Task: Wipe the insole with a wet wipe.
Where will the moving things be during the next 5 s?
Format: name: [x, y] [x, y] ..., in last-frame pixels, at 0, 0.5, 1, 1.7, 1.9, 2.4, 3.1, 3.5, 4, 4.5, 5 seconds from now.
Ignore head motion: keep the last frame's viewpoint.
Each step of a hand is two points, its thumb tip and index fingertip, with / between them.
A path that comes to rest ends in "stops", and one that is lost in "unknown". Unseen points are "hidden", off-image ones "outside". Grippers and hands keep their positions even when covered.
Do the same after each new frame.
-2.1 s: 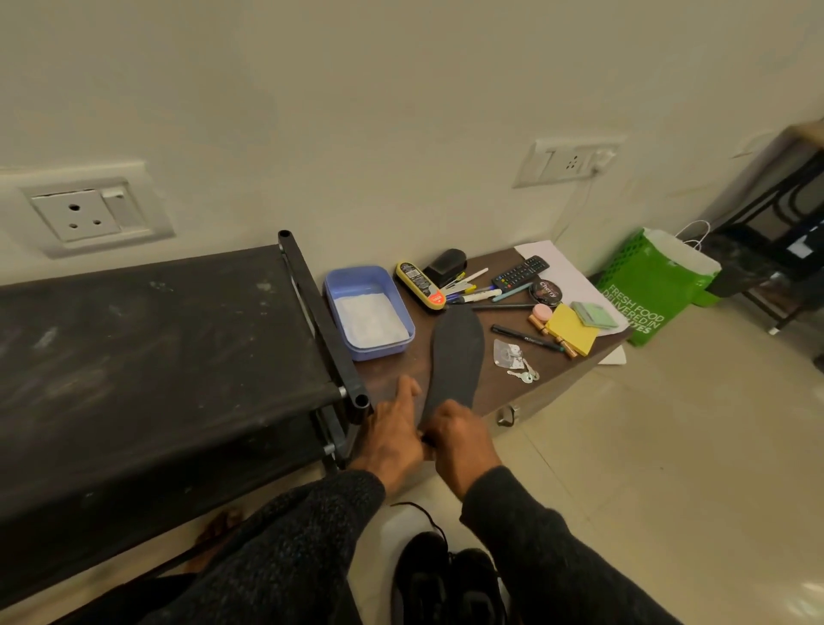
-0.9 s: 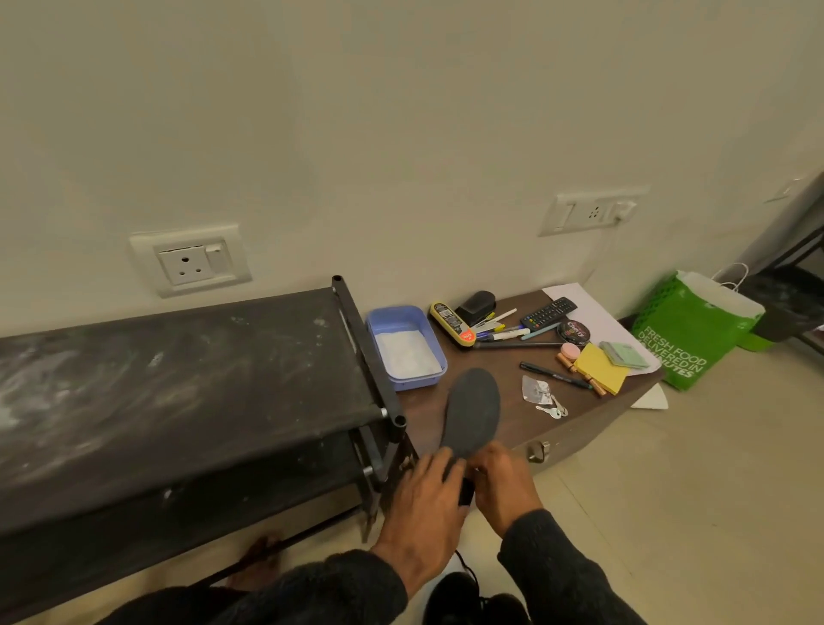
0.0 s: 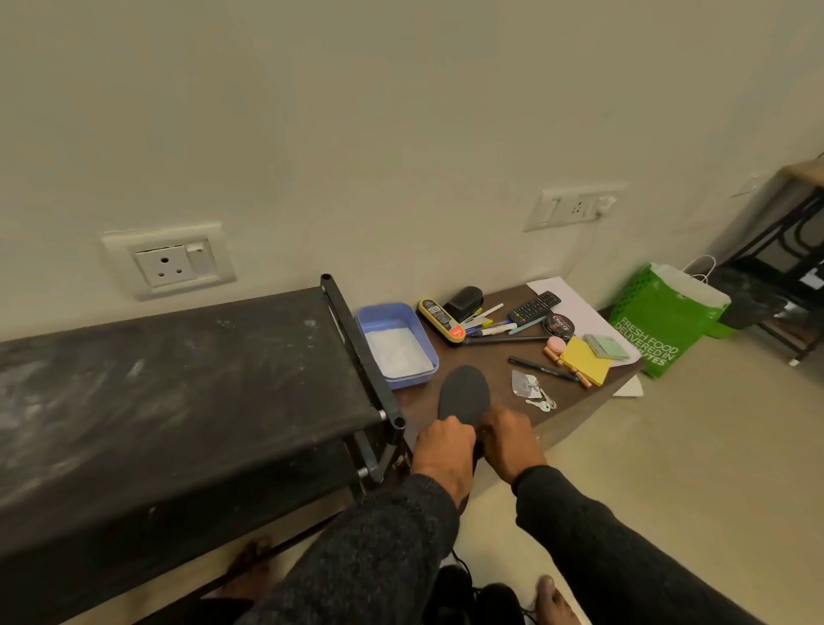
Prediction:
plain black insole: [463, 415] [459, 408] [463, 446] [478, 557] outside hidden outside outside outside stops
white wet wipe: [468, 372] [464, 363] [434, 460] [500, 566] outside outside outside outside outside outside outside
left hand: [454, 454]/[462, 437] [457, 447]/[463, 434] [422, 507]/[417, 474] [467, 585]/[469, 581] outside outside outside outside outside outside outside
right hand: [485, 436]/[476, 439] [471, 364]/[470, 363] [445, 465]/[439, 467] [505, 573]/[491, 552] outside outside outside outside outside outside outside

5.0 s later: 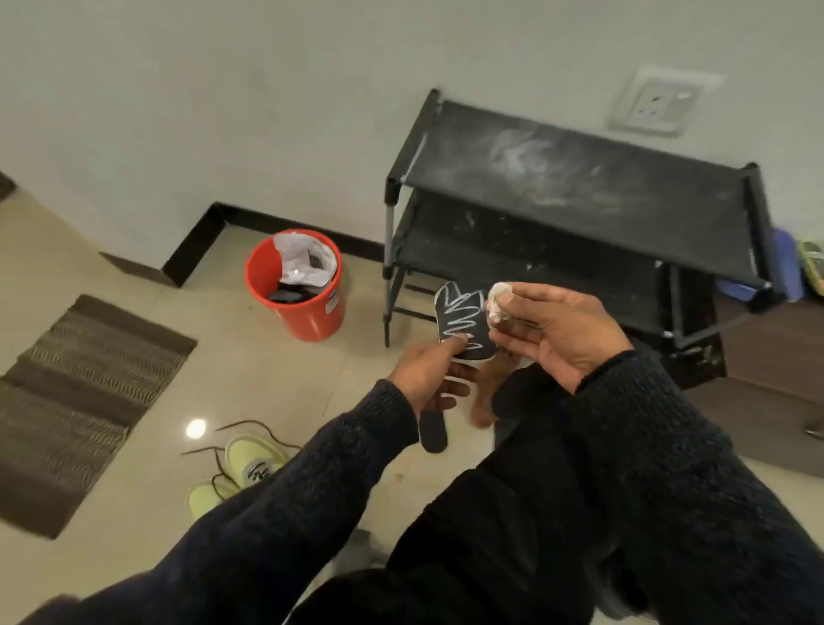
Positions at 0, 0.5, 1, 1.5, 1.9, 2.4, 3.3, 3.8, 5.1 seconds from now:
black insole with white scribbles: [462, 321] [805, 413] outside [817, 357] outside outside [804, 344] [813, 352] [809, 351]
white wet wipe: [497, 302] outside outside outside outside [802, 445] outside [812, 328] [776, 334]
left hand: [464, 336]/[475, 357] [795, 411]/[782, 452] outside [789, 389]/[778, 403] outside [782, 455]/[784, 448] [791, 385]/[778, 337] [771, 376]/[779, 355] [767, 380]/[777, 361]
right hand: [501, 303]/[499, 294] outside outside outside outside [810, 462]/[806, 449] outside [817, 330]/[814, 329] [787, 334]/[781, 335]

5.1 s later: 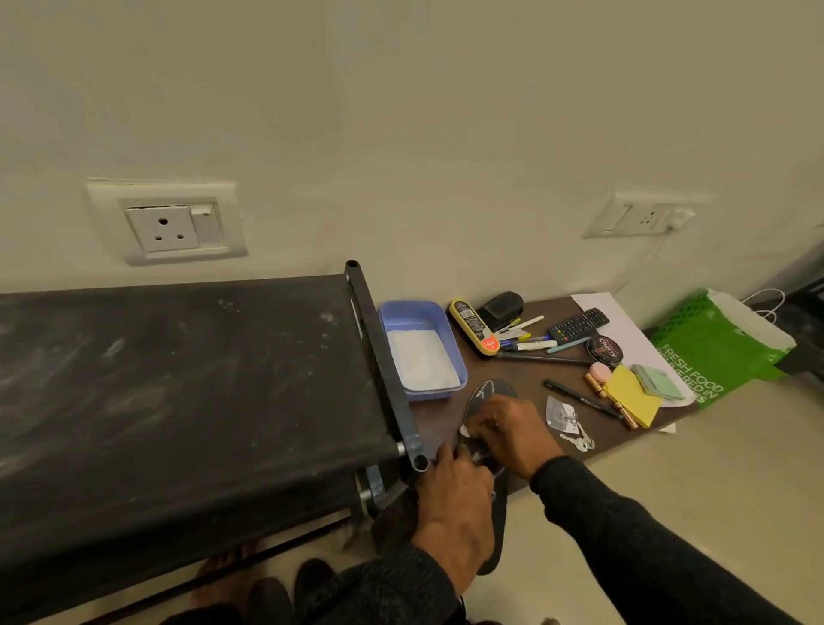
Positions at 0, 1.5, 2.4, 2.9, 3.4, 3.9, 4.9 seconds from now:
white wet wipe: [465, 430] [487, 418] [497, 407] [496, 410] [493, 411] [475, 437] [484, 396]
left hand: [473, 518]/[474, 477] [477, 495]/[480, 451] [474, 489]/[475, 453] [466, 477]/[472, 452] [465, 480]/[468, 433] [462, 480]/[460, 458] [463, 475]/[475, 426]
right hand: [473, 427]/[469, 428] [492, 422]/[487, 415] [503, 402]/[500, 404] [498, 411]/[497, 409] [499, 411]/[494, 411] [486, 437]/[478, 433] [491, 397]/[486, 395]

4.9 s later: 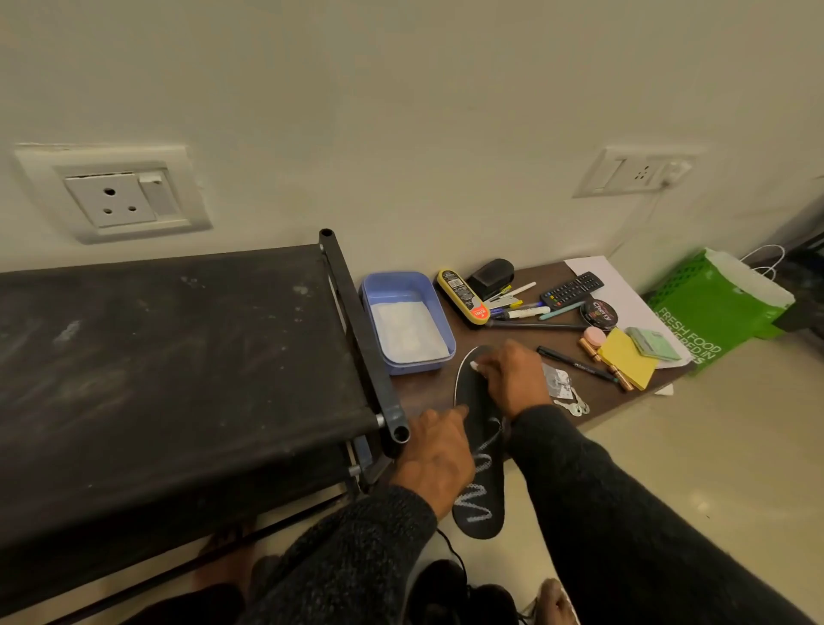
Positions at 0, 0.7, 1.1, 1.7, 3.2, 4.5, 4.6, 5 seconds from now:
white wet wipe: [475, 366] [494, 421] [502, 365] [483, 410] [486, 365] [505, 370] [503, 394] [553, 466]
left hand: [453, 446]/[465, 396] [461, 441]/[463, 404] [464, 448]/[467, 407] [461, 439]/[466, 391] [458, 448]/[460, 390] [461, 450]/[460, 390] [459, 450]/[458, 391] [480, 441]/[477, 395]
right hand: [482, 367]/[477, 365] [508, 426]/[496, 421] [507, 365]/[504, 367] [491, 412]/[484, 411] [494, 366]/[489, 365] [510, 366]/[508, 368] [508, 391]/[502, 394] [562, 481]/[550, 464]

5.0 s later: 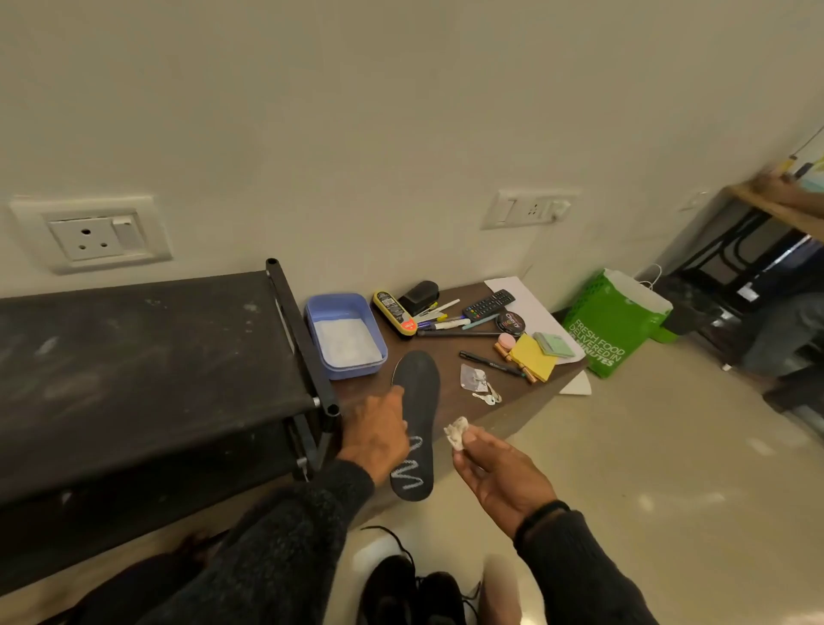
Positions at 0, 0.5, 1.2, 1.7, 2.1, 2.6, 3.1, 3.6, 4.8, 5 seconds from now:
black insole with white scribbles: [416, 423] [421, 453] stops
white wet wipe: [457, 433] outside outside outside outside outside outside outside outside outside
left hand: [404, 422]/[402, 388] outside outside outside outside outside outside outside outside outside
right hand: [463, 443]/[455, 432] outside outside outside outside outside outside outside outside outside

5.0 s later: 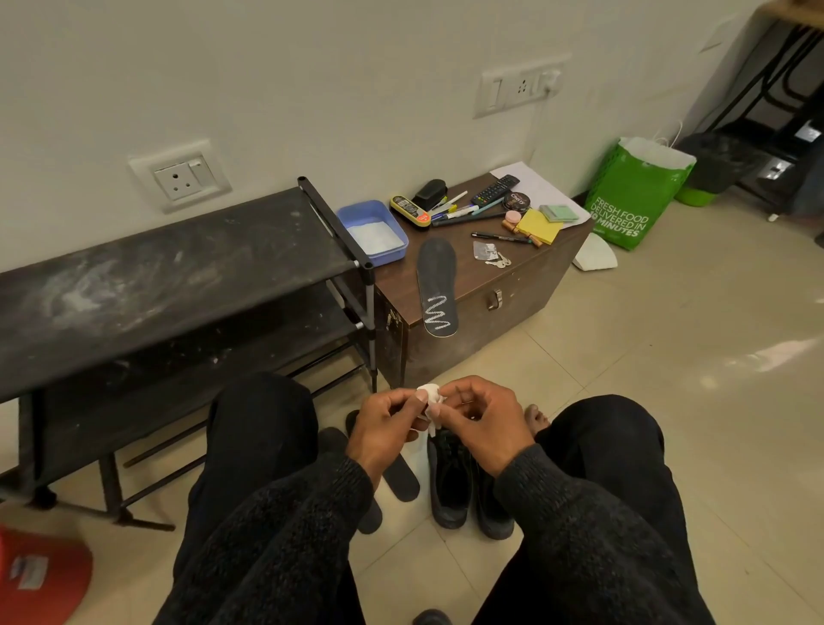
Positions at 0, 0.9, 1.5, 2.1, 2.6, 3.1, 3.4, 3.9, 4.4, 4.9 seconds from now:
black insole with white scribbles: [438, 286] [438, 286] [438, 286] [438, 286] [438, 286] [429, 275] [432, 272] [424, 264] [420, 264] [420, 259]
white wet wipe: [430, 397] [450, 393] [442, 409] [444, 395] [437, 396] [448, 294] [446, 262] [433, 265] [425, 266] [417, 297]
left hand: [422, 391]/[433, 394] [397, 373]/[405, 380] [432, 401]/[438, 389] [444, 403]/[433, 385] [439, 402]/[426, 374] [440, 323]/[428, 286] [439, 322]/[423, 288] [416, 337]/[420, 306] [416, 330]/[418, 318] [408, 342]/[415, 315]
right hand: [432, 409]/[440, 397] [470, 385]/[471, 382] [450, 399]/[453, 391] [443, 406]/[443, 395] [443, 403]/[448, 382] [451, 299]/[449, 293] [449, 264]/[446, 255] [440, 262]/[434, 262] [430, 264]/[424, 259] [420, 305]/[419, 306]

